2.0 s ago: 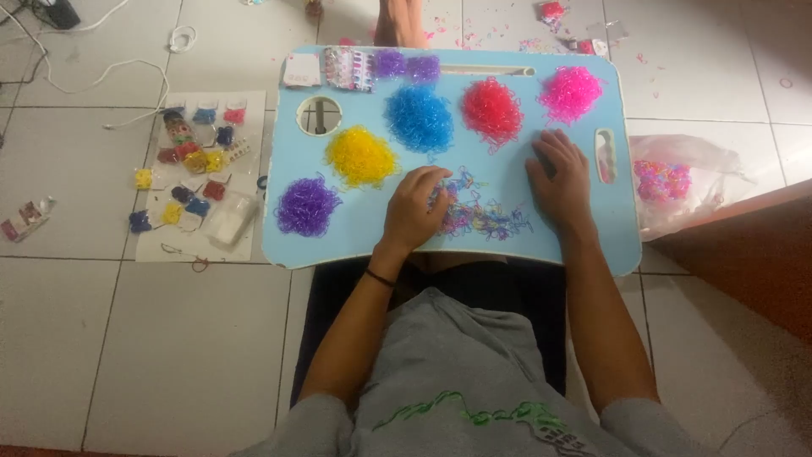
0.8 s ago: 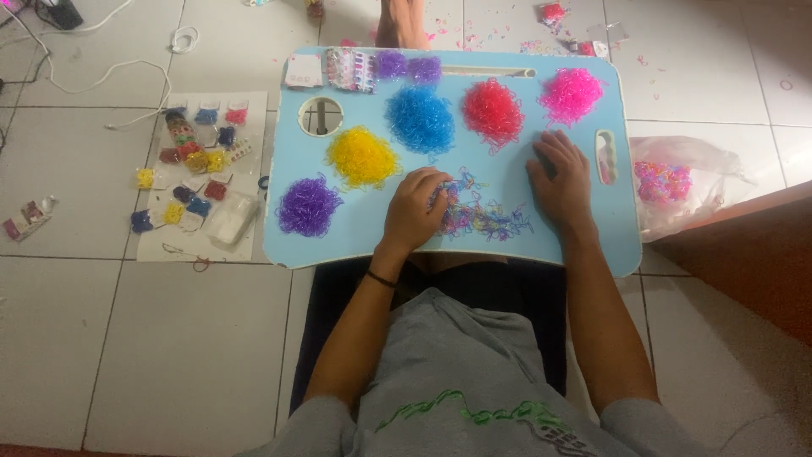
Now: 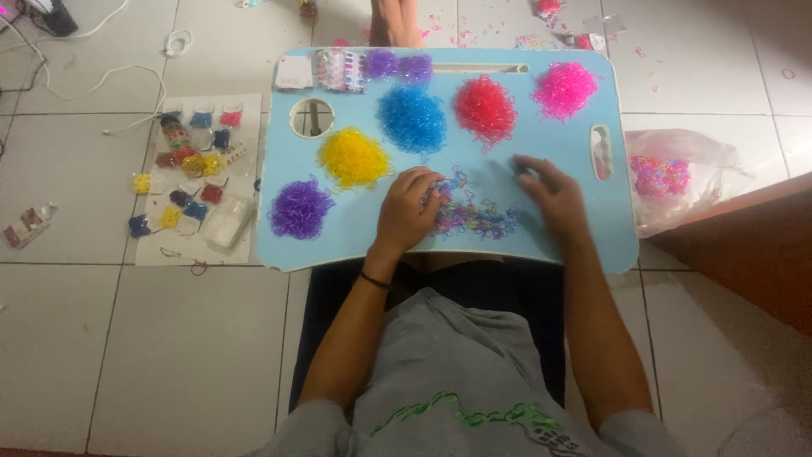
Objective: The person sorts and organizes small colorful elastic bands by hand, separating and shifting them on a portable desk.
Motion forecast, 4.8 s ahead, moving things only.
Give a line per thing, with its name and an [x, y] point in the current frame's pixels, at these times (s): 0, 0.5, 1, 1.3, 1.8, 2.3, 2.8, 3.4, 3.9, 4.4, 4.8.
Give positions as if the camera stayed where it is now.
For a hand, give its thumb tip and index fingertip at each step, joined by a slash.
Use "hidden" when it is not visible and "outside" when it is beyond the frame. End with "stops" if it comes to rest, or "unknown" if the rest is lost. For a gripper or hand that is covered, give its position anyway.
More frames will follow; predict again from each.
left hand: [437, 189]/[442, 179] [439, 186]/[442, 176] [440, 184]/[444, 173] [439, 180]/[444, 170] [439, 184]/[446, 173] [380, 258]/[380, 264] [338, 344]/[309, 326] [338, 347]/[308, 326] [321, 343]/[303, 331] [357, 246]/[358, 240] [375, 187]/[381, 192]
right hand: [520, 180]/[515, 161] [506, 190]/[506, 171] [507, 187]/[505, 171] [507, 186]/[507, 171] [507, 181]/[505, 169] [564, 259]/[566, 293] [538, 344]/[536, 351] [532, 340]/[537, 354] [545, 333]/[536, 334] [542, 248]/[566, 285] [556, 185]/[555, 221]

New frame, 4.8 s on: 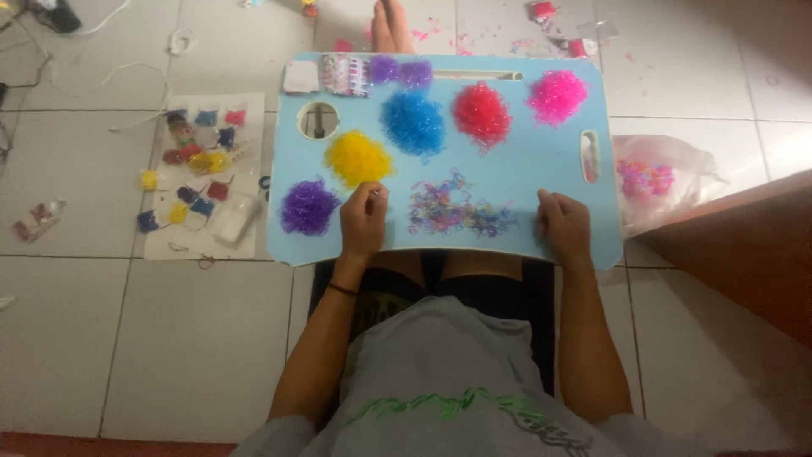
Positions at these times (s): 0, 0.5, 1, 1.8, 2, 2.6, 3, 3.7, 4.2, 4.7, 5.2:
pile of mixed-color elastic bands: [454, 209] [454, 209] [454, 209] [454, 209] [454, 209] [469, 212] [463, 210] [465, 204] [467, 199] stops
left hand: [380, 189]/[385, 193] [380, 194]/[385, 200] [382, 194]/[384, 210] [383, 196]/[390, 201] [383, 196]/[389, 200] [451, 202]/[447, 172] [450, 205]/[445, 174] [459, 205]/[460, 176] [470, 209]/[473, 178] [466, 205]/[470, 176] [464, 203]/[466, 175]
right hand: [546, 188]/[545, 221] [542, 191]/[539, 222] [540, 195]/[538, 227] [538, 195]/[536, 227] [537, 195]/[535, 227] [535, 202]/[535, 209] [470, 226]/[503, 188] [481, 199]/[482, 182] [482, 198]/[481, 185] [487, 191]/[489, 177] [488, 190]/[490, 176]

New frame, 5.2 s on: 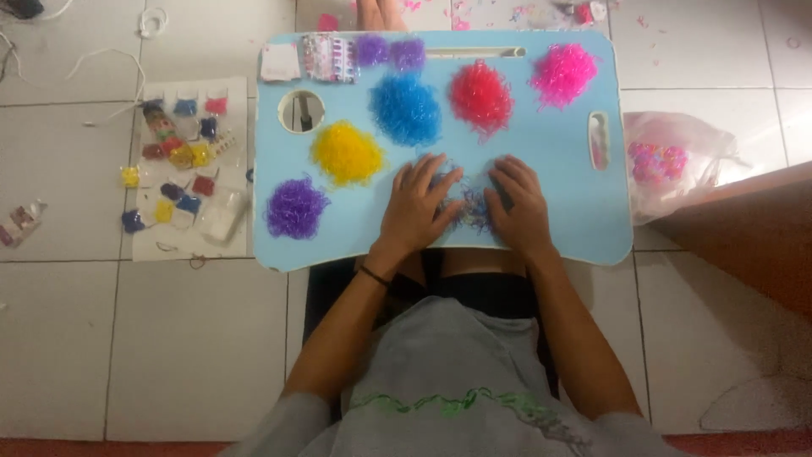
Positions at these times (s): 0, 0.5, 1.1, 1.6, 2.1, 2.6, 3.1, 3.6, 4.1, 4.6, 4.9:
left hand: [462, 201]/[463, 171] [459, 199]/[458, 167] [460, 196]/[459, 165] [457, 195]/[456, 164] [458, 183]/[456, 158] [459, 196]/[460, 166] stops

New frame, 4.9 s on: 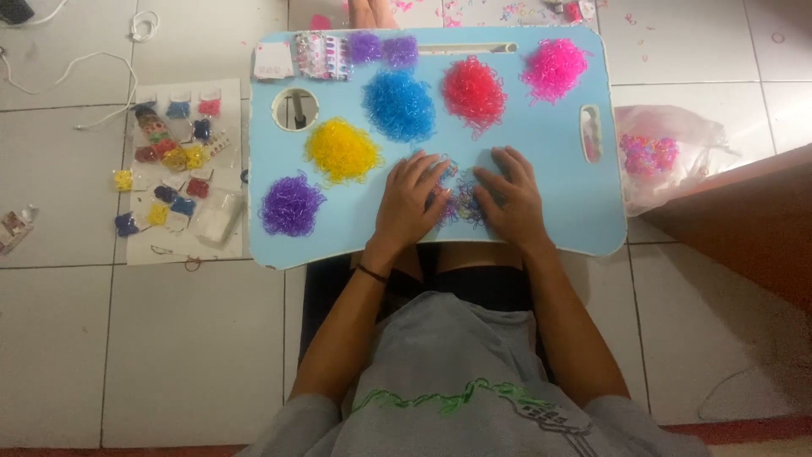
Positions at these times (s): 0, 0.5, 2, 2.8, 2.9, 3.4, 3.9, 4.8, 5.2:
pile of mixed-color elastic bands: [459, 197] [454, 197] [442, 198] [446, 203] stops
left hand: [448, 189]/[450, 163] [446, 188]/[450, 168] [429, 181]/[434, 173] [435, 187]/[442, 173] stops
right hand: [477, 185]/[477, 166] [468, 189]/[468, 170] [445, 200]/[451, 173] [450, 203]/[452, 182] [449, 204]/[450, 181] [458, 196]/[458, 179] [463, 190]/[460, 173] [455, 197]/[452, 184] [462, 190]/[460, 180]

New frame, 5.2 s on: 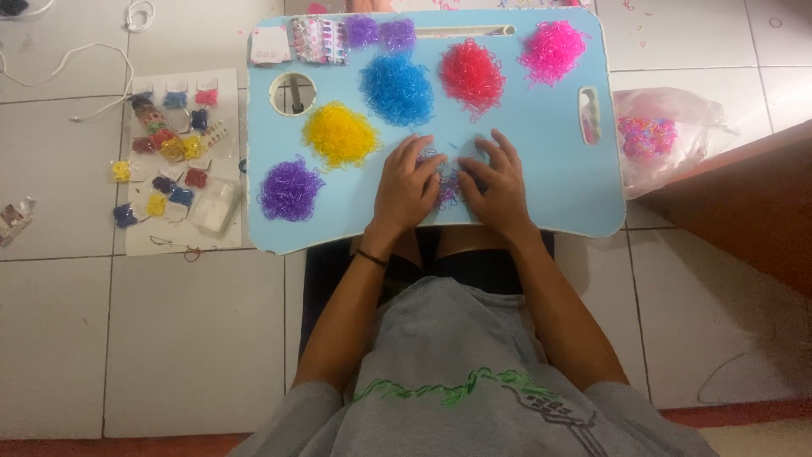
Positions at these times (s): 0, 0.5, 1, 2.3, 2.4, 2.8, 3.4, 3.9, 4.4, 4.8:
pile of mixed-color elastic bands: [449, 184] [457, 185] [456, 185] [454, 185] [452, 186] [451, 186] [463, 186] [463, 186] [459, 183] [465, 175]
small bunch of pink elastic bands: hidden hidden [476, 155] [494, 144] hidden hidden hidden [512, 130] [519, 128] [519, 128]
left hand: [436, 172]/[445, 158] [436, 172]/[445, 158] [436, 172]/[443, 159] [436, 171]/[445, 157] [436, 171]/[444, 157] [436, 172]/[444, 158] [435, 171]/[443, 157] [436, 172]/[444, 158] [450, 182]/[454, 169] [460, 185]/[470, 158]
right hand: [460, 172]/[458, 162] [481, 159]/[485, 145] [477, 169]/[478, 145] [471, 158]/[498, 116] [464, 168]/[492, 121] [462, 159]/[489, 118] [509, 150]/[527, 115] [521, 150]/[518, 126] [462, 202]/[471, 159] [472, 190]/[481, 149]

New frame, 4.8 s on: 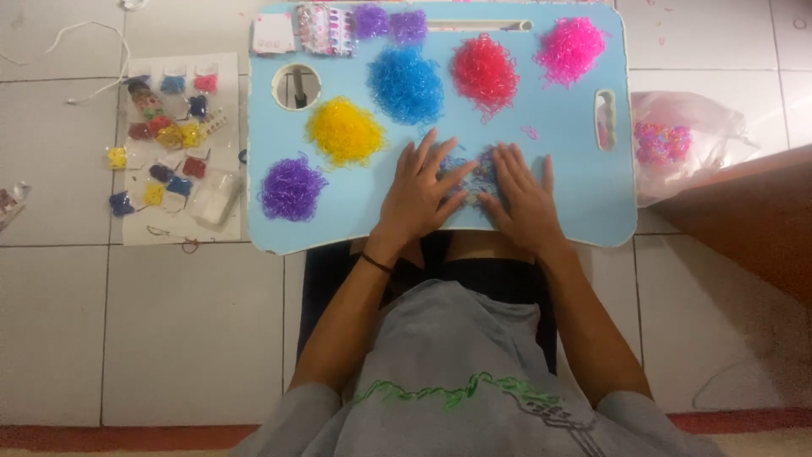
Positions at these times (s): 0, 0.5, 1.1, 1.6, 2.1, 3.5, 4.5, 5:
pile of mixed-color elastic bands: [472, 179] [474, 178] [474, 180] [471, 179] [471, 176] [467, 171] [466, 179] [449, 176]
left hand: [466, 190]/[479, 163] [469, 189]/[476, 160] [456, 185]/[472, 168] [461, 192]/[463, 185] [459, 183]/[452, 184] [450, 177]/[448, 165] [434, 176]/[441, 181] [431, 179]/[438, 183]
right hand: [479, 196]/[490, 153] [476, 199]/[488, 154] [472, 207]/[486, 154] [479, 207]/[482, 169] [476, 198]/[476, 182] [458, 184]/[457, 177] [482, 190]/[481, 183] [448, 193]/[455, 191]

